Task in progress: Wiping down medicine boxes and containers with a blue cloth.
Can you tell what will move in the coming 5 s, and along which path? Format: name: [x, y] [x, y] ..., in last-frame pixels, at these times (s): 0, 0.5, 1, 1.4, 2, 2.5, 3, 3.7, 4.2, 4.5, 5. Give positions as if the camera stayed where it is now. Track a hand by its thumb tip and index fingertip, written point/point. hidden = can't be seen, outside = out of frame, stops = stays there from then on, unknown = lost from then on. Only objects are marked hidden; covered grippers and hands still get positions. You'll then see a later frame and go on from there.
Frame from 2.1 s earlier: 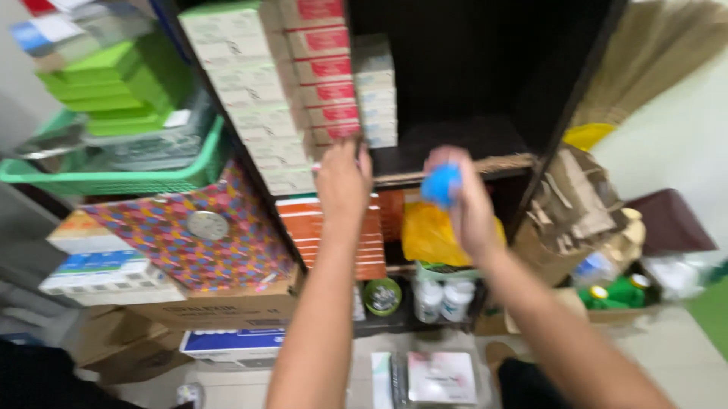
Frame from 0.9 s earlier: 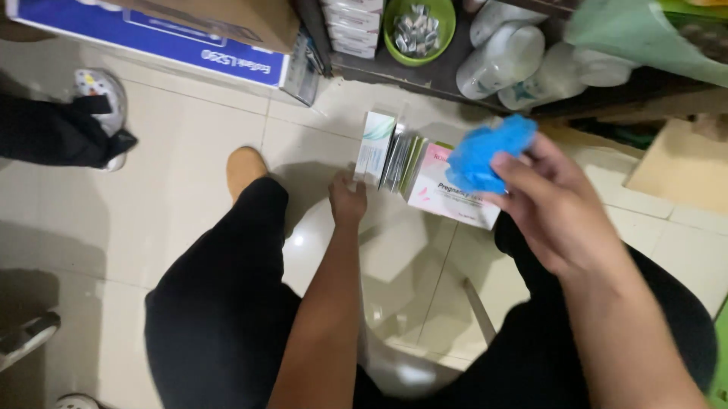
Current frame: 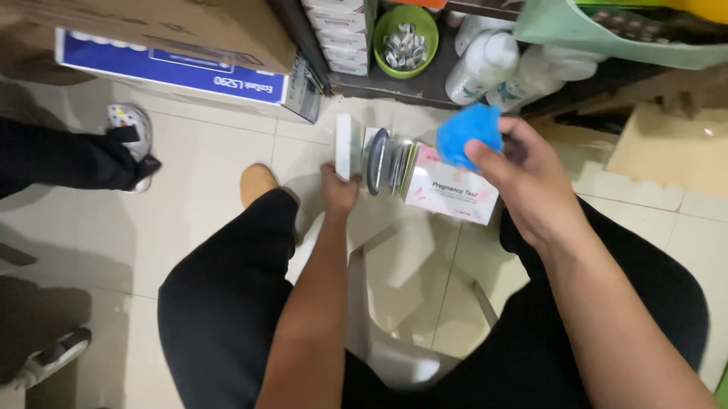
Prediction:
blue cloth: [469, 136] [416, 192] [476, 192] [410, 234] [432, 208] [395, 251] [378, 273] [363, 298] [374, 270] [437, 210] [416, 247]
white medicine box with green swoosh: [346, 148] [395, 160] [434, 197] [417, 172] [415, 183] [406, 169] [385, 153] [382, 159] [386, 167] [401, 196] [393, 162]
left hand: [354, 178]/[339, 166] [364, 190]/[393, 195] [416, 216]/[436, 220] [386, 199]/[410, 209] [393, 204]/[403, 202] [375, 197]/[393, 201] [362, 186]/[366, 169] [358, 185]/[363, 157] [360, 178]/[379, 181] [391, 204]/[404, 213] [376, 191]/[397, 180]
right hand: [473, 152]/[473, 129] [423, 199]/[429, 181] [469, 194]/[467, 172] [407, 239]/[409, 239] [438, 198]/[433, 203] [393, 247]/[389, 250] [373, 273]/[370, 276] [365, 302]/[358, 298] [370, 277]/[367, 274] [431, 204]/[433, 204] [412, 238]/[413, 232]

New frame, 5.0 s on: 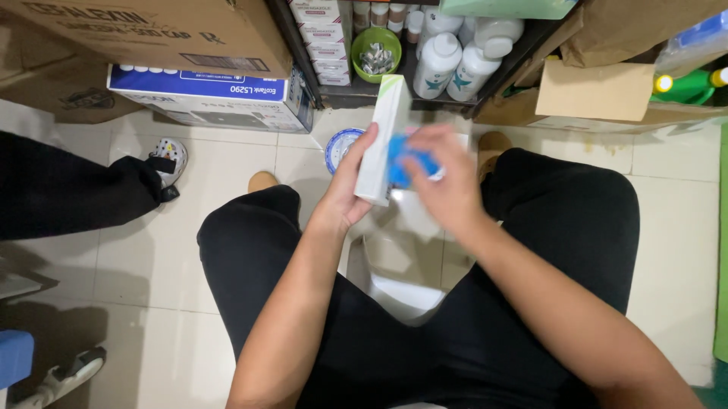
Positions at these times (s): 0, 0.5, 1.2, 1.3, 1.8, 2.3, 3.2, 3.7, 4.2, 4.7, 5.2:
blue cloth: [407, 160] [432, 124] [406, 147] [366, 191] [408, 151] [447, 115] [381, 184] [448, 120] [372, 180] [379, 168] [418, 141]
white medicine box with green swoosh: [382, 140] [408, 165] [396, 153] [378, 143] [387, 152] [394, 161] [381, 160] [395, 166] [363, 156] [360, 161] [377, 155]
left hand: [372, 127]/[387, 130] [392, 148]/[403, 134] [371, 135]/[398, 146] [347, 128]/[378, 135] [361, 132]/[391, 147] [364, 132]/[398, 142] [365, 146]/[365, 136] [378, 157]/[386, 145] [344, 152]/[367, 157] [343, 150]/[340, 162] [363, 146]/[340, 152]
right hand: [403, 156]/[403, 147] [425, 121]/[425, 116] [407, 143]/[407, 148] [373, 193]/[370, 193] [406, 147]/[406, 154] [438, 105]/[441, 104] [382, 180]/[381, 181] [441, 113]/[451, 113] [370, 174]/[368, 174] [375, 164]/[378, 162] [411, 133]/[419, 135]

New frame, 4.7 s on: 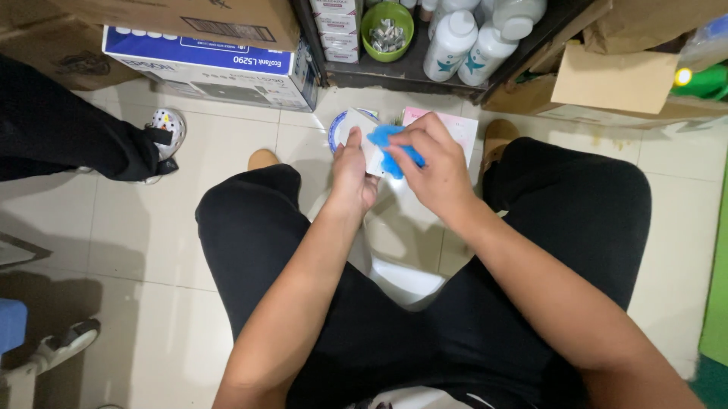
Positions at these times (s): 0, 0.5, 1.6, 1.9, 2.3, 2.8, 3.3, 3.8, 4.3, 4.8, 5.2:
blue cloth: [392, 149] [434, 123] [422, 141] [461, 127] [423, 190] [435, 180] [470, 176] outside hidden hidden outside
white medicine box with green swoosh: [366, 141] [385, 136] [395, 134] [394, 117] [349, 119] [397, 138] [439, 113] hidden hidden hidden hidden
left hand: [350, 128]/[345, 141] [373, 125]/[347, 130] [393, 140]/[407, 100] [405, 137]/[362, 86] [295, 84]/[357, 87] [343, 94]/[365, 132] [436, 129]/[416, 84] outside unknown
right hand: [388, 144]/[391, 142] [427, 114]/[435, 116] [414, 130]/[421, 128] [490, 91]/[471, 110] [392, 157]/[397, 121] [408, 152]/[403, 125] [458, 139]/[453, 110] outside unknown

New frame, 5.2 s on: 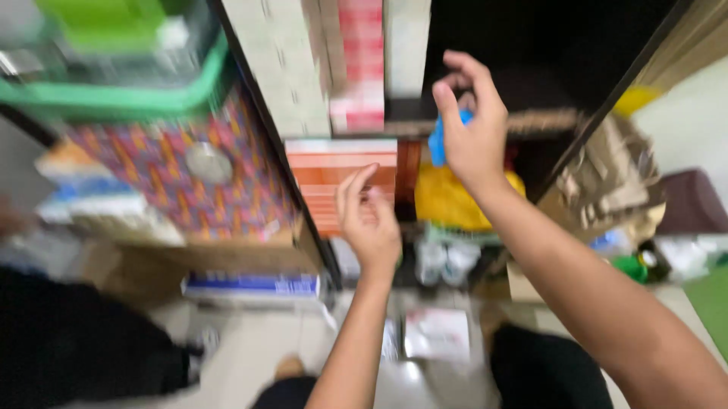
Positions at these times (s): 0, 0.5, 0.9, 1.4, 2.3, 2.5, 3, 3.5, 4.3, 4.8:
blue cloth: [444, 136] [453, 387] [433, 377] [422, 378] [402, 380] [402, 380] [415, 363] [418, 351] [437, 378] [428, 386]
white medicine box with green swoosh: hidden hidden hidden [373, 325] [374, 336] [382, 340] [381, 348] [333, 354] [431, 373] [429, 389]
small blue-rimmed plate: [355, 368] [355, 368] [370, 336] [385, 326] [384, 329] [390, 336] [384, 339] [365, 335] stops
silver foil dish: hidden [372, 332] [371, 326] [385, 319] [389, 333] [394, 338] [380, 346] stops
left hand: [377, 193]/[375, 168] [357, 392]/[364, 398] [365, 358]/[360, 354] [371, 341]/[368, 335] [379, 349]/[362, 346] [386, 356]/[376, 347] [392, 361]/[379, 356] [331, 361]/[331, 360] [413, 371]/[417, 364] [415, 379]/[419, 377]
right hand: [438, 93]/[449, 59] [422, 367]/[430, 369] [420, 385]/[419, 372] outside/[404, 400] [421, 405]/[393, 388] [418, 381]/[398, 367] [416, 364]/[410, 360] [419, 349]/[412, 340] [440, 380]/[433, 368] [438, 386]/[432, 378]

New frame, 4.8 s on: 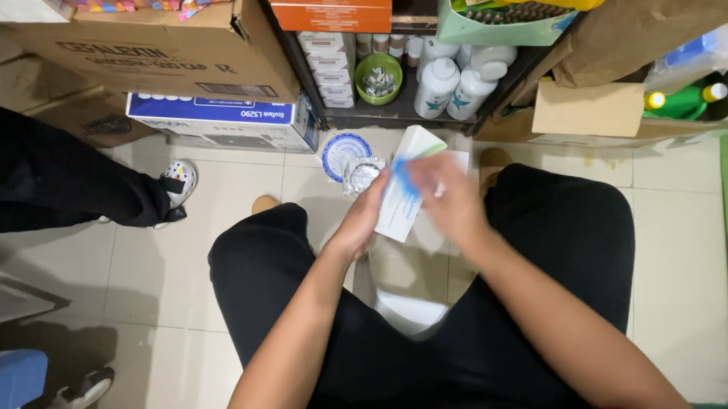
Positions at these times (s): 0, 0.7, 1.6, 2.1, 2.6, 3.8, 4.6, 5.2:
blue cloth: [406, 178] [419, 154] [418, 166] [409, 170] [401, 187] [404, 166] [392, 198] [394, 195]
white medicine box with green swoosh: [407, 184] [409, 174] [399, 189] [396, 185] [393, 173] [403, 191] [377, 175] [388, 181]
left hand: [389, 164]/[397, 176] [391, 158]/[404, 166] [396, 178]/[390, 167] [389, 162]/[390, 167] [378, 158]/[372, 156] [381, 174]/[406, 189] [368, 158]/[364, 161] [366, 158]/[392, 174]
right hand: [418, 178]/[412, 169] [430, 155]/[423, 149] [422, 161]/[418, 157] [422, 165]/[417, 173] [407, 183]/[404, 173] [412, 161]/[405, 163] [394, 196]/[389, 189] [390, 194]/[384, 187]

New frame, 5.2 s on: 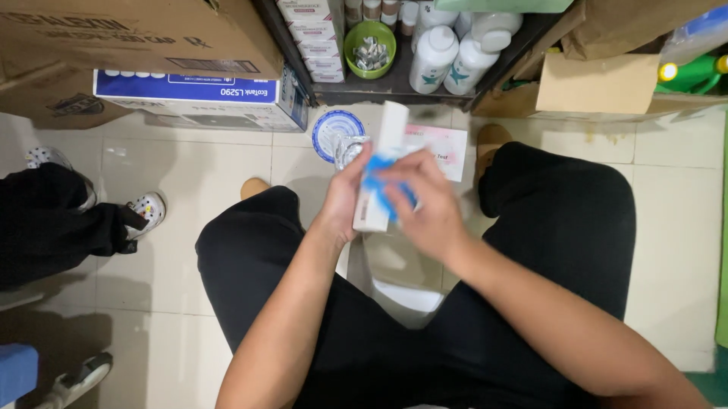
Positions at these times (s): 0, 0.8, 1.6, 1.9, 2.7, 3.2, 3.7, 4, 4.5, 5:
blue cloth: [387, 185] [380, 193] [449, 138] [407, 176] [427, 152] [436, 177] [400, 194] [437, 171] [471, 174] outside
white medicine box with green swoosh: [380, 166] [372, 158] [370, 139] [384, 159] [383, 158] [330, 137] [345, 157] [391, 145] [424, 88] hidden
left hand: [355, 141]/[385, 158] [350, 141]/[375, 152] [387, 141]/[339, 127] [399, 161]/[391, 126] [396, 157]/[387, 120] [303, 138]/[320, 118] [306, 133]/[350, 124] [346, 116]/[347, 123] [415, 156]/[394, 105] unknown
right hand: [382, 183]/[375, 177] [372, 196]/[370, 190] [447, 124]/[451, 117] [402, 168]/[404, 156] [419, 140]/[422, 134] [421, 145]/[430, 156] [366, 204]/[364, 164] [406, 172]/[406, 143] [437, 164]/[434, 127] outside

